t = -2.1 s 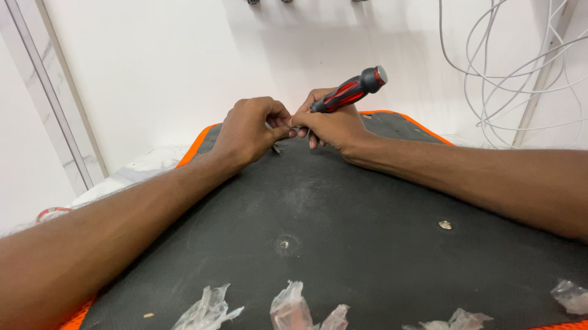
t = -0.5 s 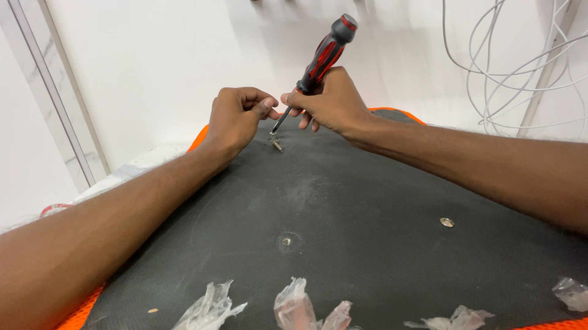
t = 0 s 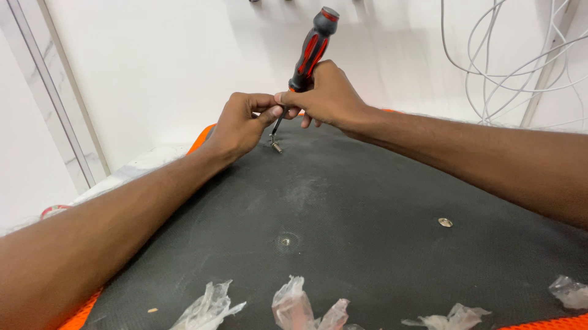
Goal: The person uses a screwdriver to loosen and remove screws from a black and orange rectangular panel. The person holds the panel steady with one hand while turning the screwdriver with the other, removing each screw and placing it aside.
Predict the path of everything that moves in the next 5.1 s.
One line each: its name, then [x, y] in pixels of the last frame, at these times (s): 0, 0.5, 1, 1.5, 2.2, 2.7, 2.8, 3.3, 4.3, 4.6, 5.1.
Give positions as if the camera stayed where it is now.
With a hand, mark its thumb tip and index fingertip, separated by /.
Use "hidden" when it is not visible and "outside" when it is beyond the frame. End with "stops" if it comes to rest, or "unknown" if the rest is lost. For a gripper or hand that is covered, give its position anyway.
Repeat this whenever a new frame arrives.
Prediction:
red and black screwdriver: [301, 77] [282, 71] [280, 73] [277, 70] [283, 71] [292, 70] [291, 69] [283, 68] [294, 69] [298, 69] [284, 66]
left hand: [283, 110]/[291, 111] [281, 113]/[283, 113] [281, 116]/[285, 114] [283, 119]/[280, 114] [283, 117]/[281, 112] [284, 109]/[293, 110] [283, 112]/[290, 111] [286, 115]/[288, 114] [283, 115]/[284, 111] [288, 117]/[286, 114] [281, 117]/[279, 113]
right hand: [280, 98]/[292, 105] [265, 90]/[278, 97] [269, 99]/[281, 99] [269, 98]/[280, 91] [274, 99]/[282, 96] [280, 98]/[285, 99] [278, 99]/[286, 99] [275, 96]/[284, 92] [277, 104]/[287, 101] [278, 105]/[289, 99] [276, 98]/[285, 90]

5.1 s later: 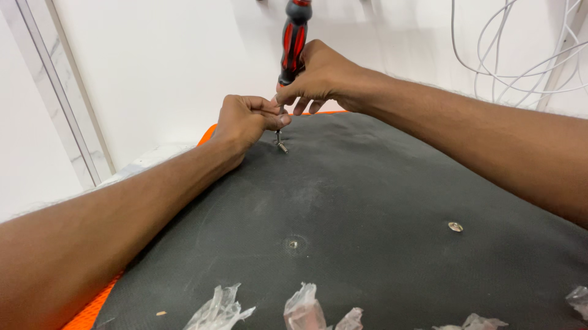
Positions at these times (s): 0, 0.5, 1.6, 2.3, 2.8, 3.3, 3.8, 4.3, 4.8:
red and black screwdriver: [289, 68] [301, 67] [295, 67] [291, 67] stops
left hand: [285, 119]/[283, 115] [288, 110]/[299, 111] [290, 113]/[285, 113] [284, 109]/[287, 111] [286, 106]/[291, 110] [286, 110]/[284, 108] [287, 108]/[292, 113] [286, 113]/[283, 113] [285, 108]/[290, 112]
right hand: [281, 99]/[290, 92] [284, 99]/[294, 93] [275, 86]/[292, 81] [270, 79]/[287, 97] [271, 77]/[290, 97] [270, 77]/[289, 92] [271, 77]/[286, 94] [273, 87]/[285, 97] [272, 84]/[284, 100]

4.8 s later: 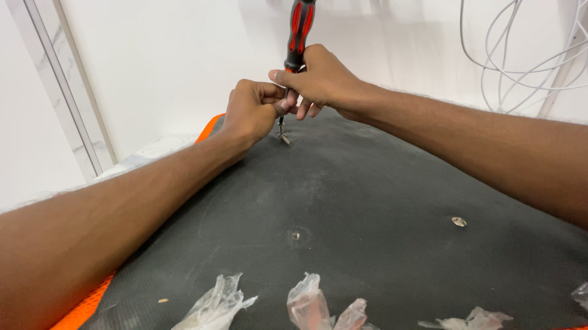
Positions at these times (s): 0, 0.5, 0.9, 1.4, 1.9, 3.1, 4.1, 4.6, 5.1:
red and black screwdriver: [294, 60] [295, 60] [294, 59] [294, 59] [285, 58] [293, 61] [306, 64] [308, 59] [295, 60]
left hand: [289, 100]/[294, 104] [288, 103]/[291, 106] [285, 104]/[286, 104] [288, 101]/[291, 105] [286, 103]/[283, 106] [291, 106]/[293, 113] [291, 112]/[292, 114] [292, 114]/[284, 112] [290, 110]/[292, 109]

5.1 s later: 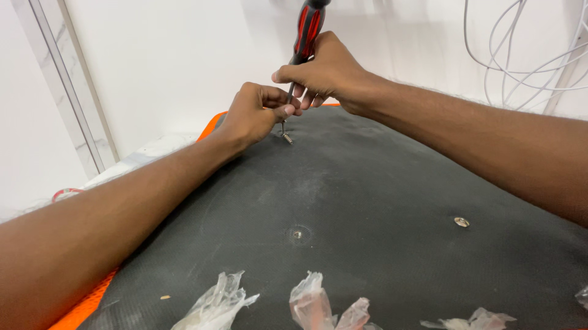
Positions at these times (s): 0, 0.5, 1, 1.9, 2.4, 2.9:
right hand: [281, 78]/[294, 83] [274, 72]/[290, 76] [277, 72]/[291, 80] [280, 82]/[289, 85] [282, 87]/[290, 90] [287, 88]/[290, 90]

